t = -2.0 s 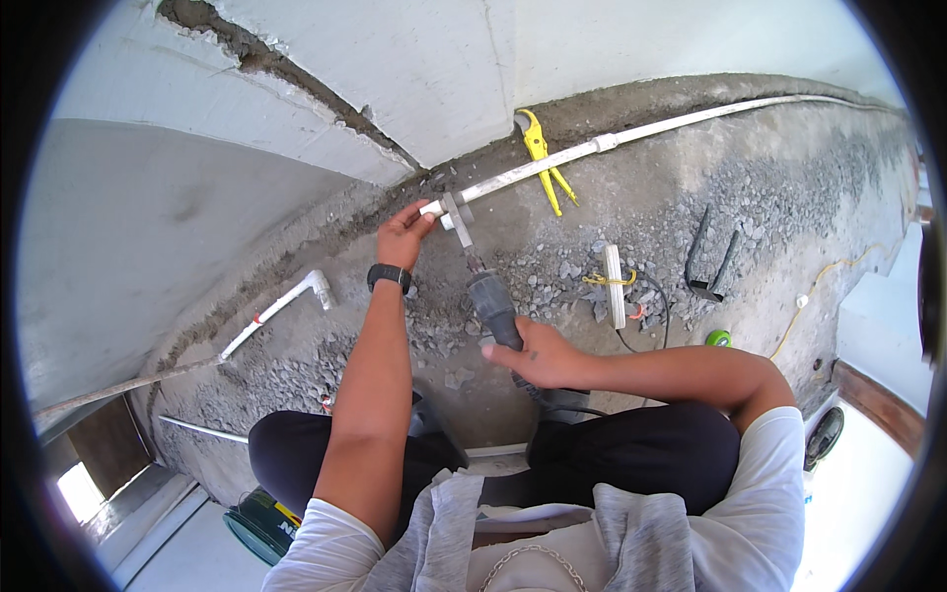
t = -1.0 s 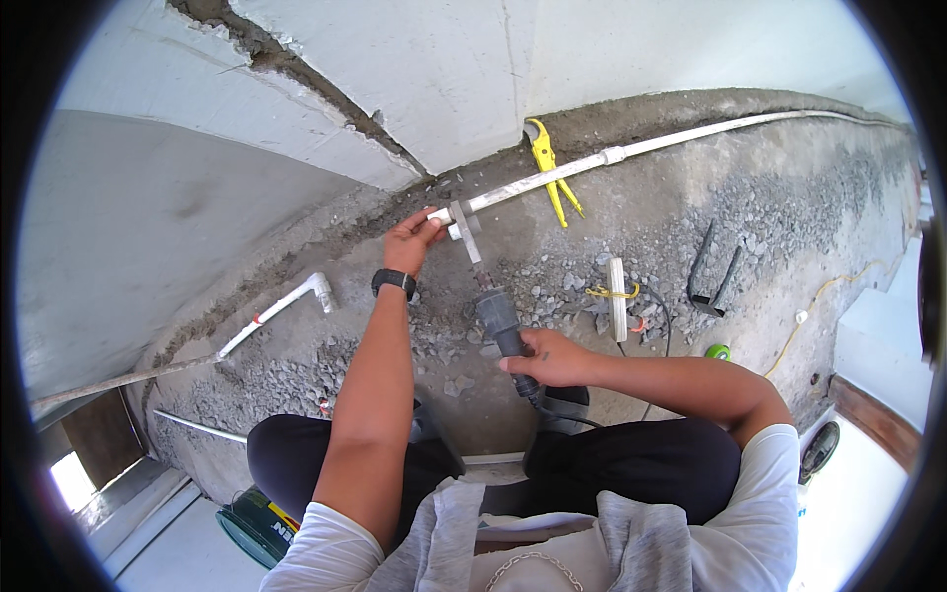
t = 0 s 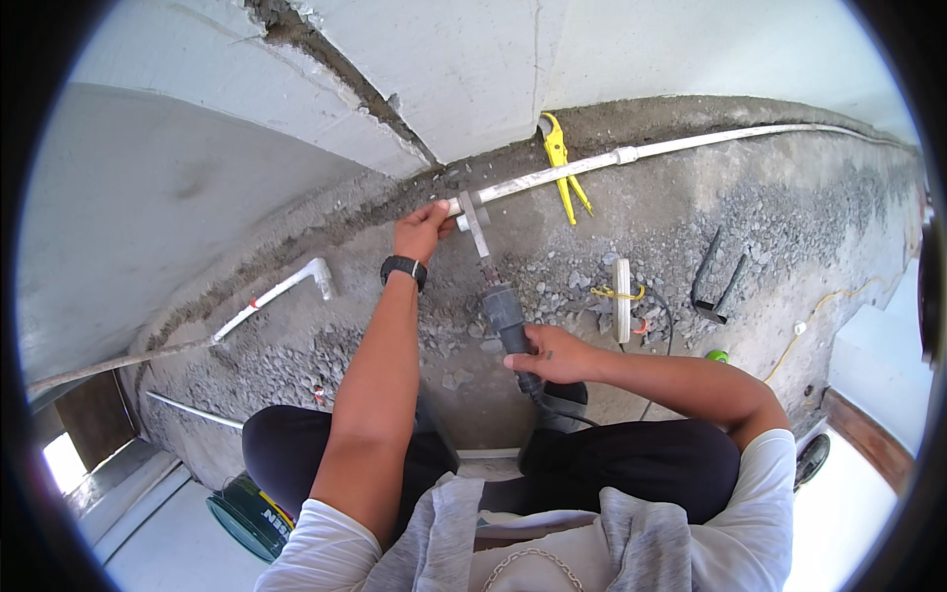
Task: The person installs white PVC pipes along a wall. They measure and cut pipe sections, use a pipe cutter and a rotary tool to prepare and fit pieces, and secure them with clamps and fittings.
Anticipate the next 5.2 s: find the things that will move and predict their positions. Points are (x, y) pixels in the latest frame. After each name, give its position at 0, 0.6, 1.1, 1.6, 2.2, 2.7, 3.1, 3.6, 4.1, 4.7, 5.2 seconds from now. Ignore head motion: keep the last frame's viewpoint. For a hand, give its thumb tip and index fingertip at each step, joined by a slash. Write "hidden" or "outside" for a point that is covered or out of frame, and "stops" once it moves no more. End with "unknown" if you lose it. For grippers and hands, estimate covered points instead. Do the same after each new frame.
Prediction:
right hand: (506, 363)/(520, 356) (512, 356)/(520, 353) (511, 355)/(520, 355) (509, 353)/(520, 355) (514, 350)/(519, 354) (504, 363)/(519, 357) (503, 360)/(515, 354) (514, 356)/(519, 351) (509, 354)/(515, 349) (495, 335)/(501, 340) (495, 334)/(504, 340)

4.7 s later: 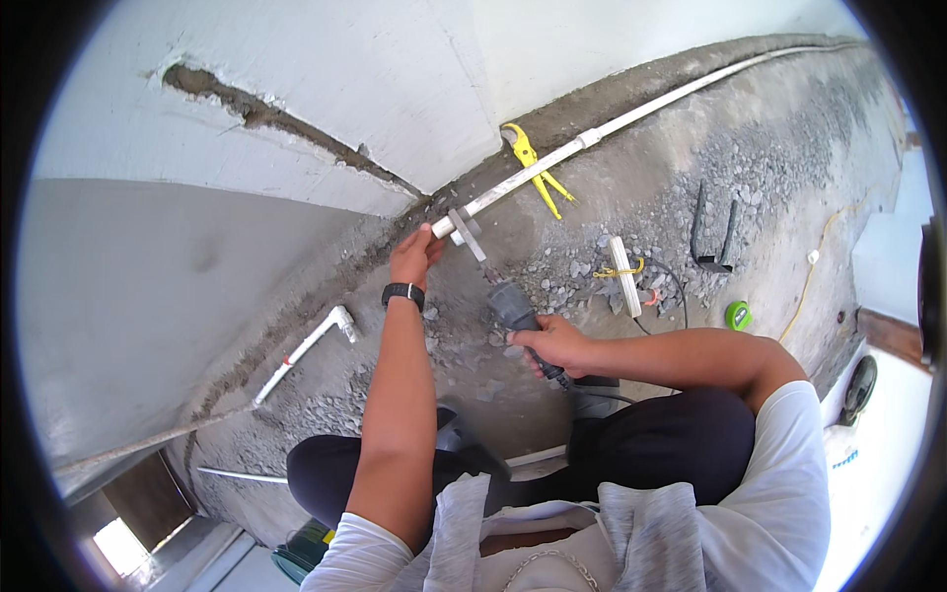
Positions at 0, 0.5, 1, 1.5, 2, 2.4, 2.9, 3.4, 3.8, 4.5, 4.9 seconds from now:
grey pipe fusion welder: (506, 299) (508, 301) (509, 302) (509, 301) (510, 302) (511, 301) (510, 302) (509, 302) (494, 311) (760, 238) (752, 241)
small white pipe fitting: (442, 226) (445, 229) (449, 230) (449, 226) (446, 227) (448, 229) (448, 226) (446, 228) (421, 246) (432, 218) (431, 227)
right hand: (512, 338)/(519, 342) (512, 337)/(523, 342) (516, 339)/(528, 343) (514, 335)/(527, 341) (513, 336)/(526, 342) (515, 337)/(529, 342) (513, 336)/(526, 341) (513, 339)/(530, 345) (510, 346)/(534, 346) (745, 274)/(743, 281) (738, 272)/(735, 278)

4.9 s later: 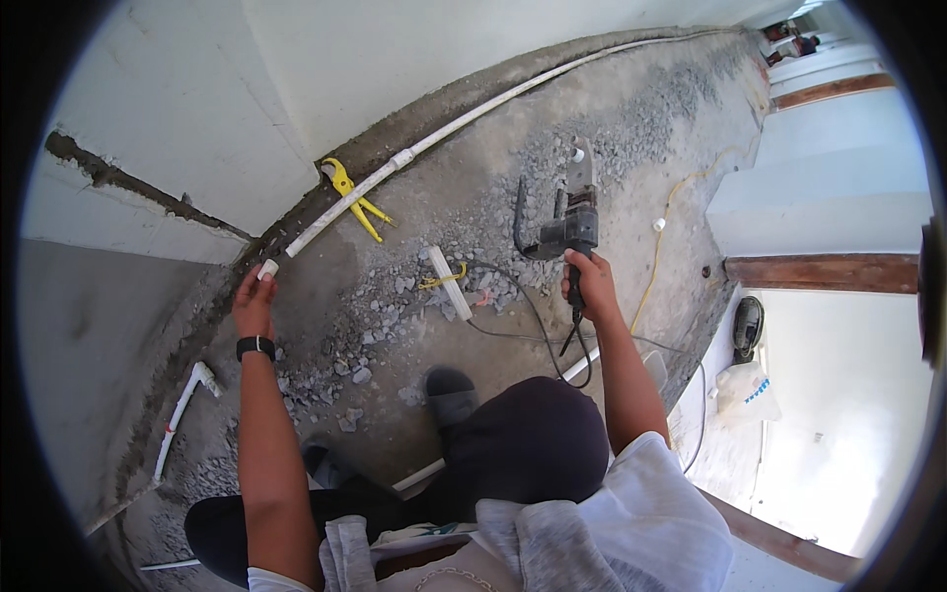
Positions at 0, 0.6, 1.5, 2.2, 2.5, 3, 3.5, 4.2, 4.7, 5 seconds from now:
grey pipe fusion welder: (579, 222) (561, 223) (555, 220) (556, 201) stops
small white pipe fitting: (268, 269) (285, 264) (291, 258) stops
long white pipe with coupling: (451, 126) (451, 126) (451, 126) (445, 133) (441, 136) stops
left hand: (266, 275)/(259, 264) (285, 270)/(278, 259) (289, 264)/(282, 254) (289, 268)/(281, 258) (288, 267)/(280, 257) (289, 268)/(281, 257) (293, 265)/(284, 253) (282, 264)/(282, 262) stops
right hand: (568, 253)/(568, 260) (549, 250)/(551, 260) (542, 252)/(578, 258) (385, 185)/(388, 183) stops

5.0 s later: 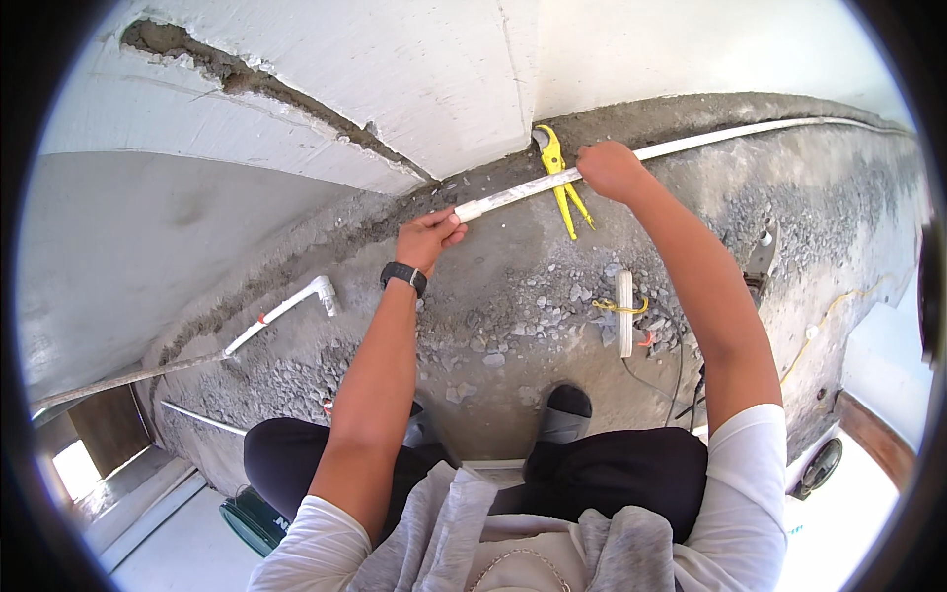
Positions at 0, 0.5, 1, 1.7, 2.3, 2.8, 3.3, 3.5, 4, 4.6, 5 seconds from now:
small white pipe fitting: (468, 212) (468, 210) (467, 210) (465, 209) (469, 205) (469, 208) (470, 206) (469, 205) (488, 196) (475, 213) (468, 213)
long white pipe with coupling: (660, 149) (662, 148) (660, 149) (671, 145) (674, 145) (671, 146) (669, 146) (670, 145) (675, 147) (647, 162) (682, 147)
left hand: (454, 216)/(453, 210) (454, 215)/(455, 210) (453, 215)/(454, 209) (444, 214)/(441, 209) (478, 227)/(454, 202) (472, 235)/(449, 204) (475, 235)/(450, 203) (478, 238)/(450, 206) (472, 282)/(448, 273) (425, 274)/(427, 272) (360, 316)/(341, 280)
right hand: (591, 171)/(593, 173) (591, 171)/(592, 173) (590, 173)/(592, 174) (586, 171)/(586, 171) (578, 181)/(577, 176) (554, 178)/(553, 177) (556, 180)/(556, 179) (560, 179)/(557, 175) (553, 198)/(566, 178) (461, 223)/(487, 191) (625, 275)/(654, 292)

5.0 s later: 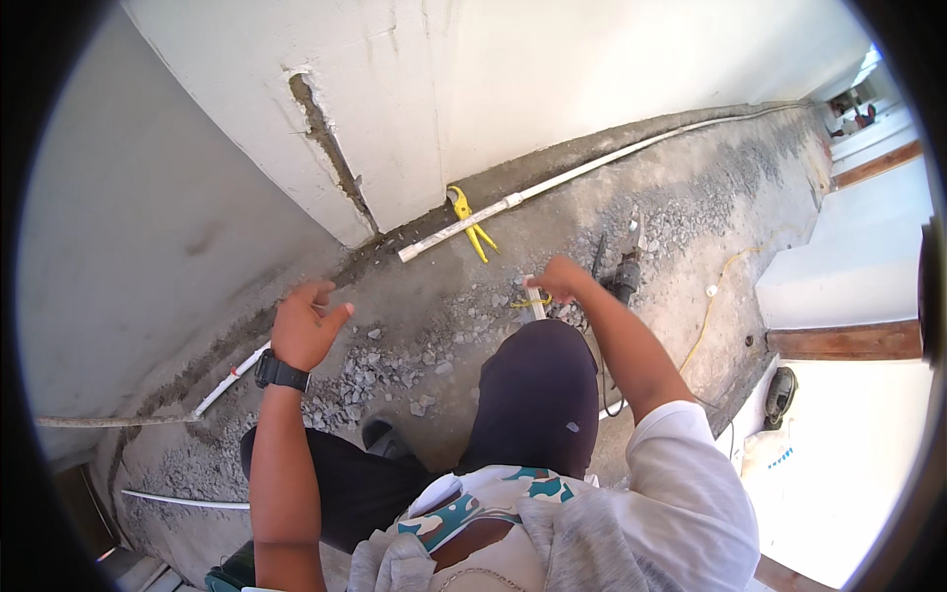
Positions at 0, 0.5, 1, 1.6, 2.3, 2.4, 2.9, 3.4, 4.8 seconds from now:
small white pipe fitting: (408, 253) (408, 253) (408, 253) (408, 253) (408, 253) (407, 254) (412, 261) (413, 261) (355, 292)
long white pipe with coupling: (556, 181) (556, 181) (556, 181) (556, 181) (556, 181) (547, 181) (553, 181) (553, 183) (589, 173)
yellow pipe cutter: (468, 221) (468, 221) (468, 221) (468, 221) (461, 211) (461, 213) (525, 263) (516, 246) (485, 124)
left hand: (350, 309)/(331, 289) (292, 309)/(289, 316) (307, 308)/(285, 269) (327, 301)/(319, 284) (442, 244)/(445, 246) (442, 240)/(445, 241) (446, 239)/(452, 241) (443, 241)/(451, 245) (488, 200)/(504, 196)
right hand: (530, 280)/(555, 288) (552, 420)/(567, 420) (579, 399)/(574, 401) (503, 228)/(512, 219) (476, 248)/(492, 236) (479, 248)/(493, 234) (570, 277)/(572, 258) (560, 275)/(577, 255) (480, 163)/(481, 137)

